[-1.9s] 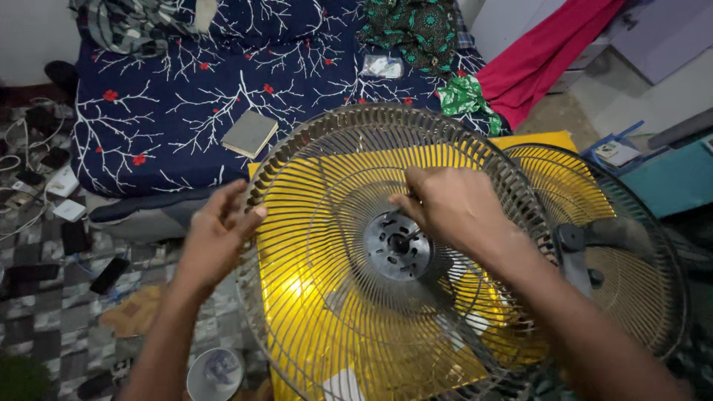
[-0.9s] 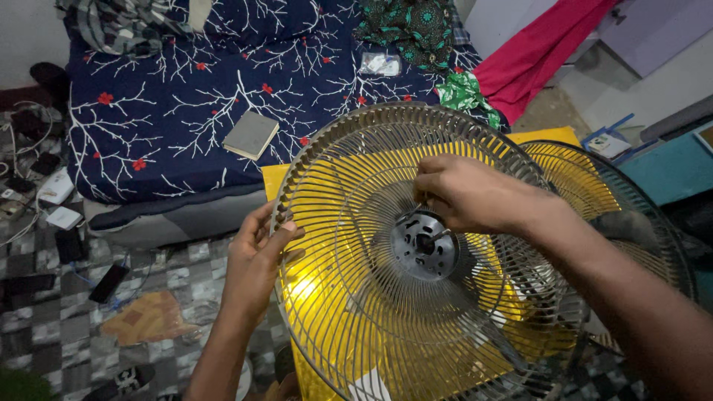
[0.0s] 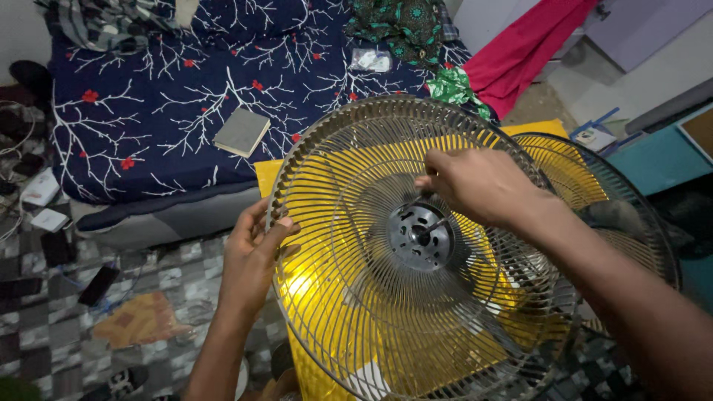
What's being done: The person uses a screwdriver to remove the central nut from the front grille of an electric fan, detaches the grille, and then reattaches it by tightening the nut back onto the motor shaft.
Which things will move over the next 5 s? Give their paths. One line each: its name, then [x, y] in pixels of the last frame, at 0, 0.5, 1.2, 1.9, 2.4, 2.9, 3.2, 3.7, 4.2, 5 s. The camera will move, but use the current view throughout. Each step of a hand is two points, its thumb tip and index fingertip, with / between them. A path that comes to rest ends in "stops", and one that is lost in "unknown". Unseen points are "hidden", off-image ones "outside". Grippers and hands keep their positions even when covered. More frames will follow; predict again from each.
black-handled screwdriver: [426, 194] hidden hidden hidden [496, 198] [605, 221] [569, 208] [565, 229] [568, 216] [559, 182]
left hand: [286, 221]/[277, 199] [376, 236]/[378, 200] [404, 285]/[396, 240] [404, 285]/[401, 239] [396, 279]/[400, 229] [274, 280]/[227, 250] [271, 296]/[241, 274] [267, 266]/[241, 249] [273, 289]/[244, 274] [290, 326]/[256, 309]
right hand: [423, 193]/[440, 177] [426, 201]/[441, 184] [425, 205]/[426, 188] [425, 210]/[439, 193] [508, 210]/[508, 190] [604, 250]/[606, 238] [572, 239]/[572, 220] [572, 267]/[572, 244] [574, 251]/[580, 236] [567, 215]/[573, 197]

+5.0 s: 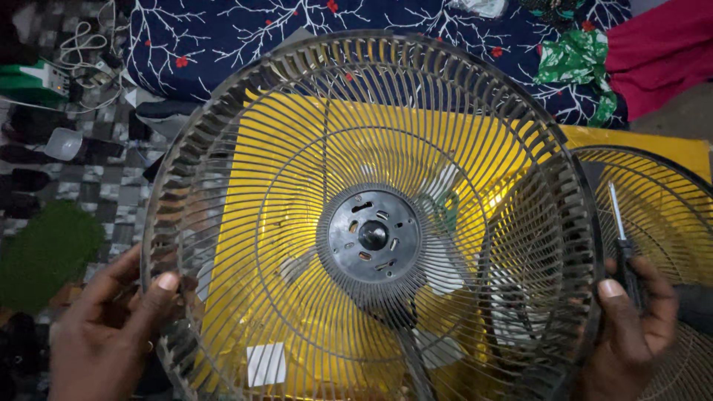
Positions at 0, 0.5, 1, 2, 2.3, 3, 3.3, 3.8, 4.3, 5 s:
black-handled screwdriver: [623, 242] [620, 257] [622, 257] [620, 242] [618, 246] [616, 248] [618, 250] [635, 275] [639, 289] [626, 280]
left hand: [166, 283]/[152, 249] [162, 269]/[149, 233] [165, 273]/[149, 239] [166, 276]/[151, 245] [166, 273]/[150, 242] [165, 278]/[150, 243] [162, 281]/[144, 247] stops
right hand: [608, 292]/[634, 272] [606, 309]/[628, 288] [608, 314]/[630, 288] [605, 296]/[630, 272] [605, 301]/[629, 275] [609, 305]/[625, 276] [603, 307]/[629, 281] [606, 327]/[636, 304] [597, 342]/[638, 310] [590, 334]/[634, 299]

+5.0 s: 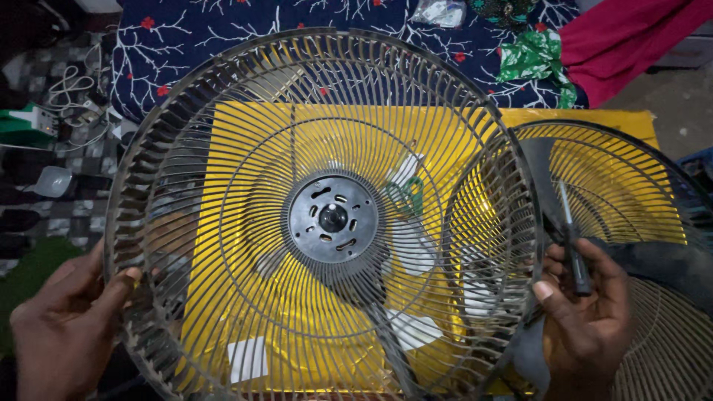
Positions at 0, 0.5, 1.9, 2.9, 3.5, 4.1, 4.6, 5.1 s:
black-handled screwdriver: [570, 232] [575, 232] [577, 239] outside outside [606, 348] [625, 252] [344, 205]
left hand: [127, 277]/[112, 240] [131, 276]/[110, 241] [141, 283]/[123, 246] [237, 242]/[244, 230] [205, 232]/[229, 229] [59, 183]/[64, 157] [251, 211]/[283, 187] [288, 221]/[302, 193]
right hand: [545, 287]/[581, 249] [550, 287]/[584, 253] [559, 292]/[590, 256] outside/[670, 387] outside [634, 340]/[647, 338] [576, 240]/[590, 233] [323, 235]/[332, 190]

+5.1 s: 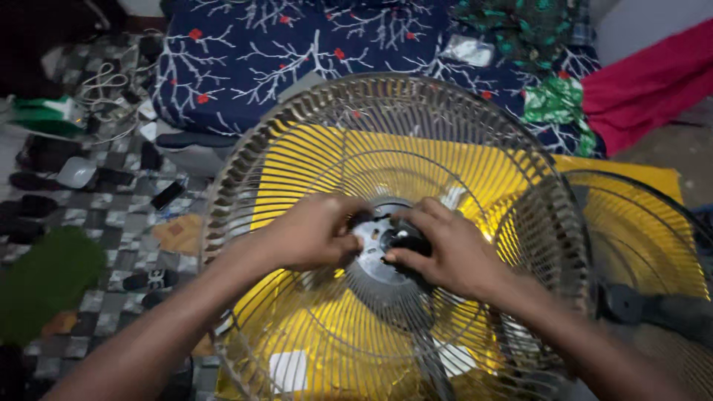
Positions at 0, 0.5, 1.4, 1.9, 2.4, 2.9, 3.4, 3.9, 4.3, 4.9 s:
left hand: [356, 244]/[366, 218] [365, 259]/[378, 219] [343, 256]/[379, 224] [358, 277]/[379, 228] [353, 278]/[379, 225] stops
right hand: [390, 260]/[397, 219] [387, 255]/[404, 227] [387, 245]/[407, 232] [387, 249]/[406, 229] [386, 249]/[410, 235] stops

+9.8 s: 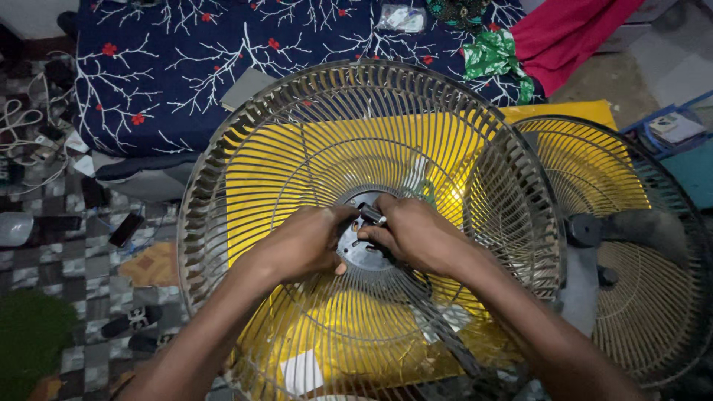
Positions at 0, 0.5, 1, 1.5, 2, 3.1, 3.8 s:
black-handled screwdriver: [373, 215] [372, 214] [373, 214] [373, 213] [374, 212] [415, 221] [393, 216]
left hand: [339, 270]/[355, 214] [339, 270]/[356, 212] [339, 273]/[355, 211] [338, 271]/[353, 212] [340, 270]/[353, 209] [334, 235]/[361, 216] [329, 237]/[355, 220]
right hand: [361, 234]/[384, 214] [363, 234]/[384, 214] [362, 233]/[385, 213] [361, 231]/[385, 212] [359, 232]/[382, 213] [399, 241]/[411, 221] [373, 238]/[402, 217]

